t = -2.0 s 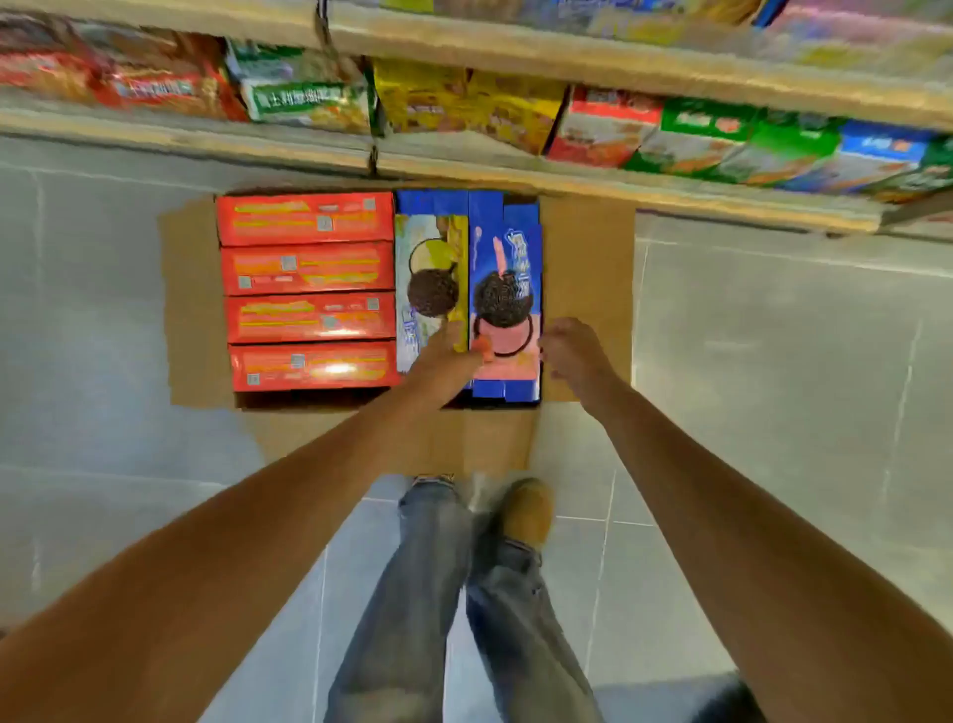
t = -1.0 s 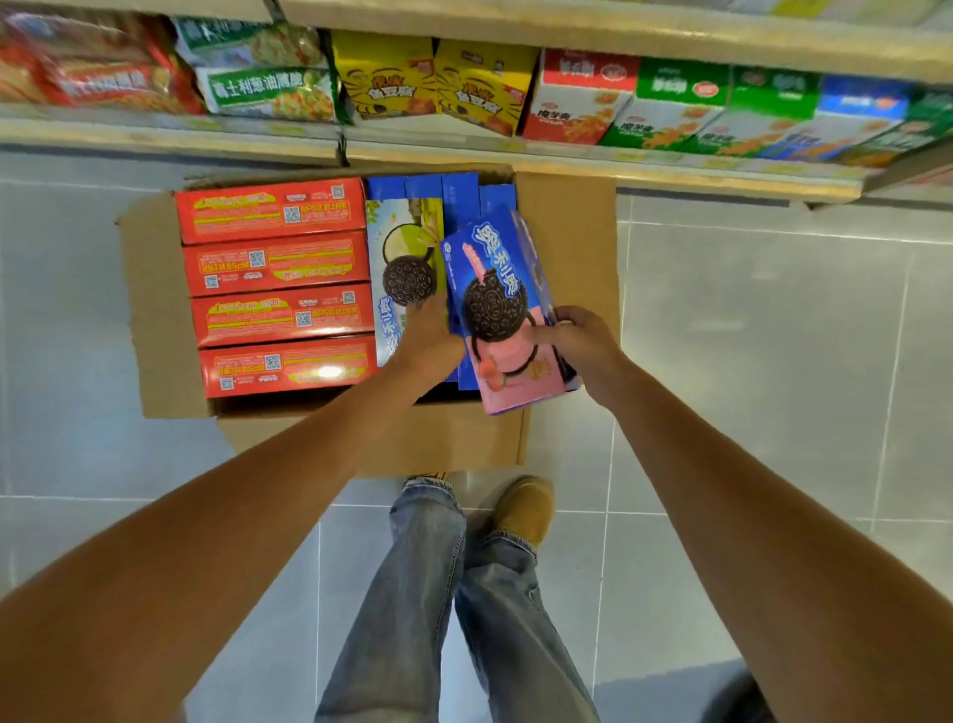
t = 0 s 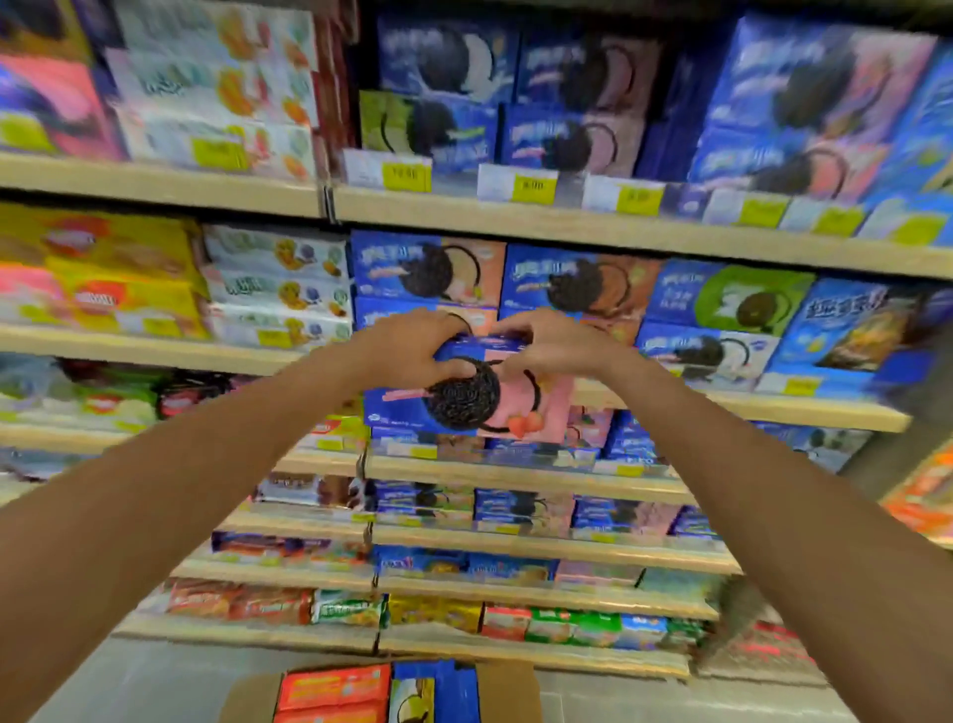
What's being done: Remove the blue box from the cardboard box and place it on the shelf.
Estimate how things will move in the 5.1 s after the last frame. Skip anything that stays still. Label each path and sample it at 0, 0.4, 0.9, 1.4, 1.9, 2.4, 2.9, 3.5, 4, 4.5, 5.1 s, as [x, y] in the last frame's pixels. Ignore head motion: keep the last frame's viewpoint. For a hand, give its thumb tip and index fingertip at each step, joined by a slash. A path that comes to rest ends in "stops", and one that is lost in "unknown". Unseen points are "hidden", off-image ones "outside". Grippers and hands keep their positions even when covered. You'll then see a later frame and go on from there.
blue and pink strawberry Oreo box: [469, 394] [457, 178] [555, 47] [567, 42] [588, 40] stops
pale green Oreo box: [412, 702] [412, 702] [412, 702] [412, 702] [412, 702] [412, 702] [412, 702] [412, 702] [407, 703] [413, 695] [398, 561]
left hand: [478, 367]/[467, 330] [449, 126]/[428, 112] [462, 21]/[424, 8] [495, 67]/[478, 55] [518, 66]/[522, 72] [532, 51]/[534, 52] [446, 149]/[448, 141] [390, 547]/[393, 547] [392, 710]/[388, 717] [396, 718]/[385, 704] [375, 560]/[381, 536]
right hand: [499, 371]/[486, 348] [515, 166]/[538, 129] [608, 75]/[633, 57] [614, 67]/[643, 49] [620, 72]/[644, 52] [604, 58]/[598, 59] [518, 189]/[506, 184] [441, 559]/[431, 566] [427, 707]/[431, 707] [414, 703]/[424, 708] [424, 497]/[425, 511]

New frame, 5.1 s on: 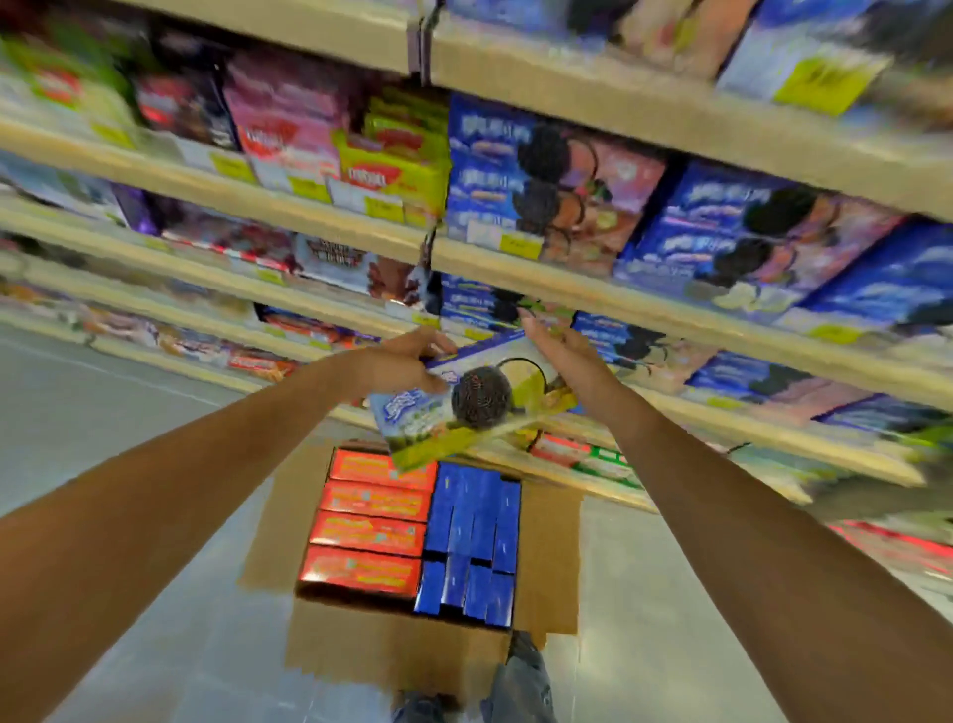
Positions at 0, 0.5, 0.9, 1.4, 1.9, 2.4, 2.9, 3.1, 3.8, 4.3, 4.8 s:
blue and pink strawberry Oreo box: [500, 599] [500, 599] [500, 599] [500, 599] [500, 599] [500, 599] [500, 599] [500, 599] [500, 599] [500, 599] [498, 574]
left hand: [443, 389]/[454, 358] outside unknown

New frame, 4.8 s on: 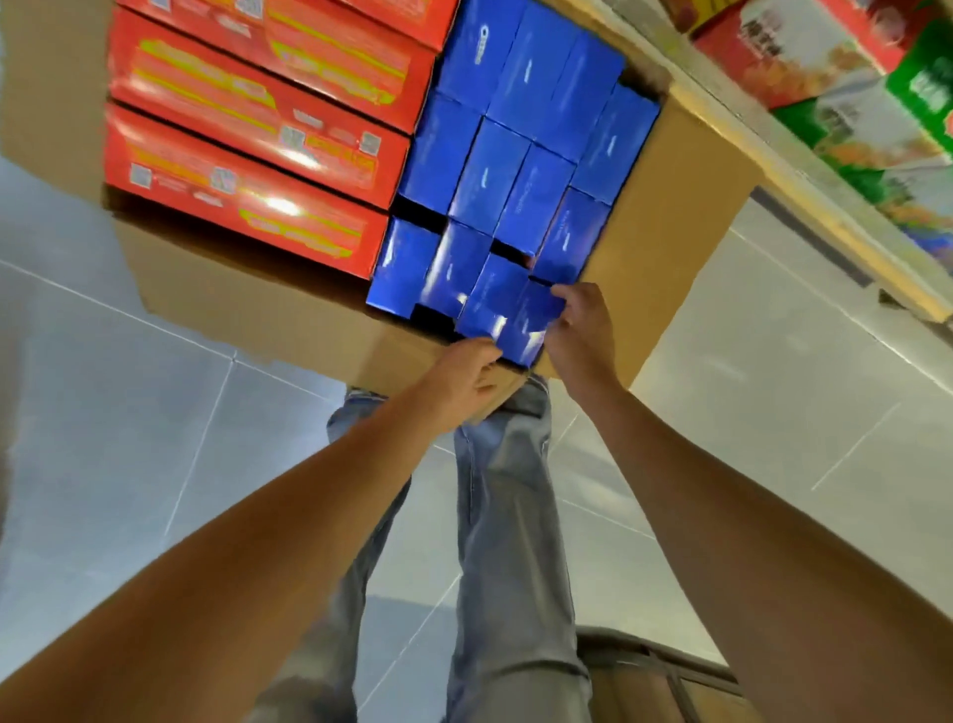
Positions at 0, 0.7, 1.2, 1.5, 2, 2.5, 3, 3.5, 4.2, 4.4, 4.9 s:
blue and pink strawberry Oreo box: [532, 323] [536, 337] [632, 332] hidden hidden hidden hidden hidden hidden hidden hidden
left hand: [498, 359]/[491, 344] [474, 353]/[494, 355] [591, 258]/[606, 139] unknown
right hand: [560, 323]/[551, 292] [528, 319]/[561, 298] [684, 280]/[736, 223] unknown

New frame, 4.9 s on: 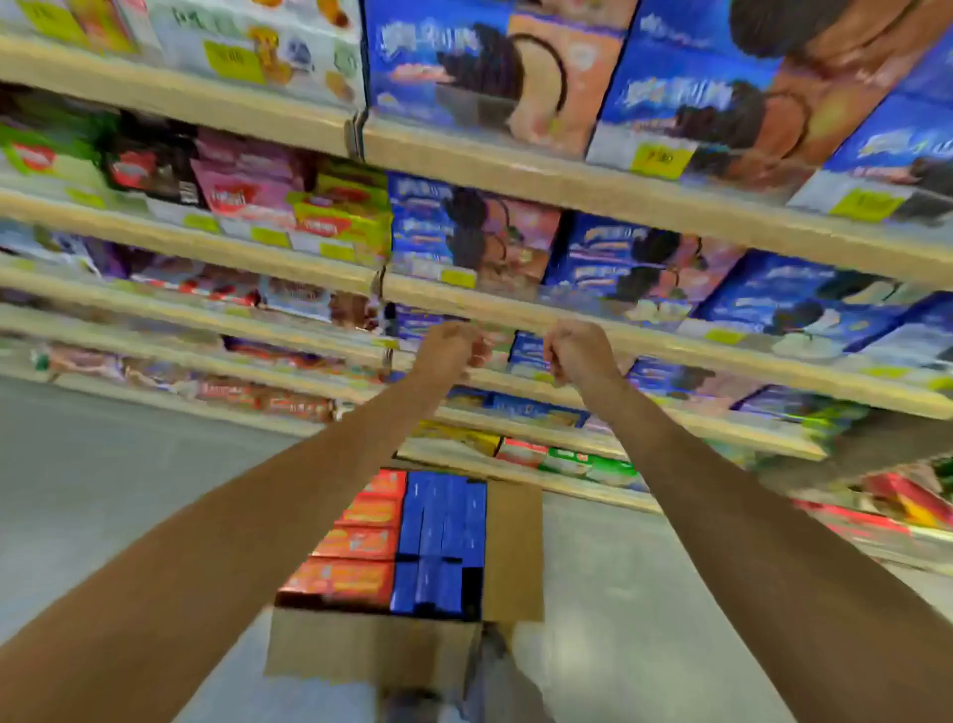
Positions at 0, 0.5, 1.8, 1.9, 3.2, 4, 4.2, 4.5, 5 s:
blue and white coconut Oreo box: [448, 587] [448, 587] [452, 569] [457, 550] outside outside outside outside outside
left hand: [477, 330]/[487, 339] [425, 590]/[436, 590] [420, 570]/[431, 551] [438, 549]/[433, 517] outside outside outside outside outside
right hand: [559, 344]/[548, 352] [468, 577]/[465, 578] [468, 570]/[474, 565] [472, 553]/[477, 545] outside outside outside outside outside

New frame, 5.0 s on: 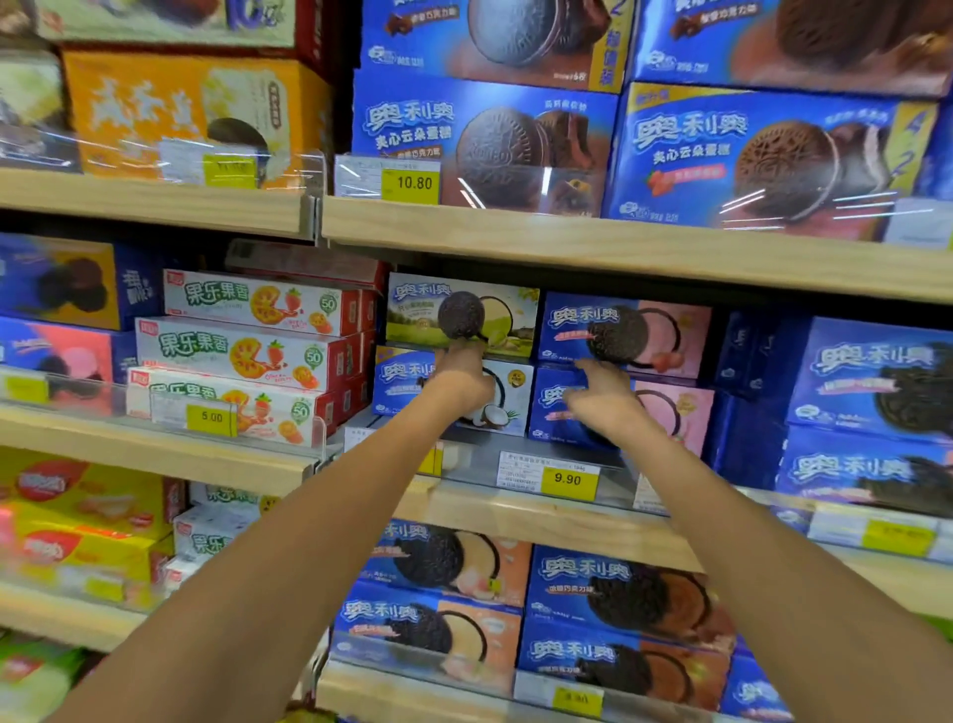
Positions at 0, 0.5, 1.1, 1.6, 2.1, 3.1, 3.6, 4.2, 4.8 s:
blue and pink strawberry Oreo box: outside outside outside outside outside outside outside [567, 565] [596, 363]
left hand: [485, 376]/[478, 349] [498, 489]/[510, 475] outside outside outside outside outside [521, 487]/[483, 460] [513, 354]/[492, 341]
right hand: [568, 389]/[575, 356] [587, 465]/[572, 466] outside outside outside outside outside [711, 522]/[684, 534] [709, 351]/[690, 367]

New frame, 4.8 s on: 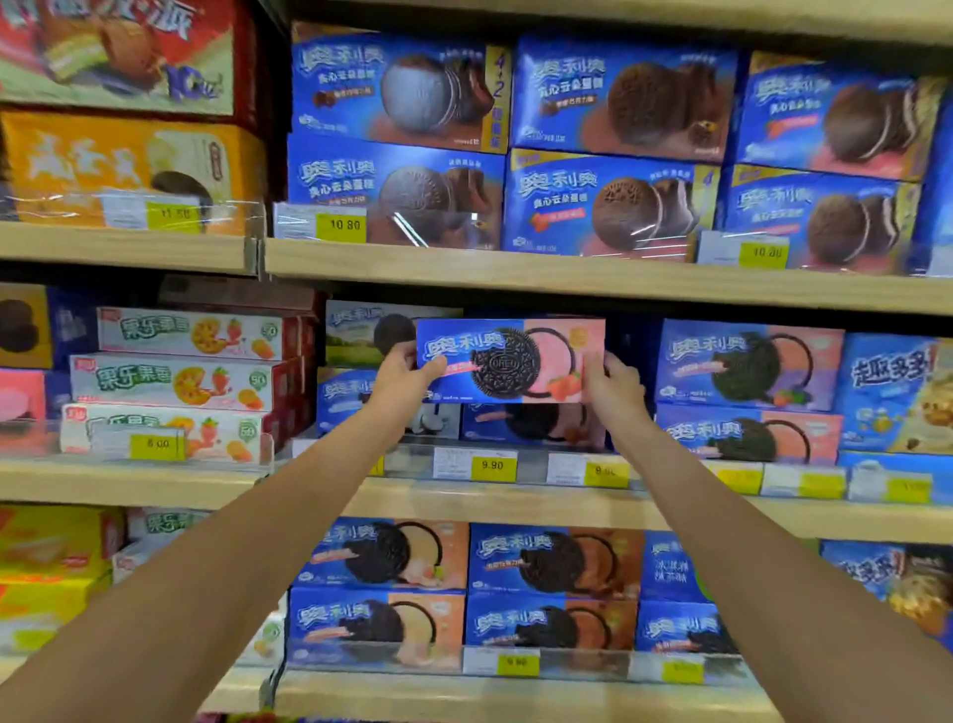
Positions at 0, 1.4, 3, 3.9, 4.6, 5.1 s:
blue and pink strawberry Oreo box: [509, 361] [547, 338] stops
left hand: [442, 359]/[425, 350] [487, 359]/[491, 355] outside outside outside outside
right hand: [590, 344]/[582, 359] [579, 371]/[570, 364] outside outside outside outside

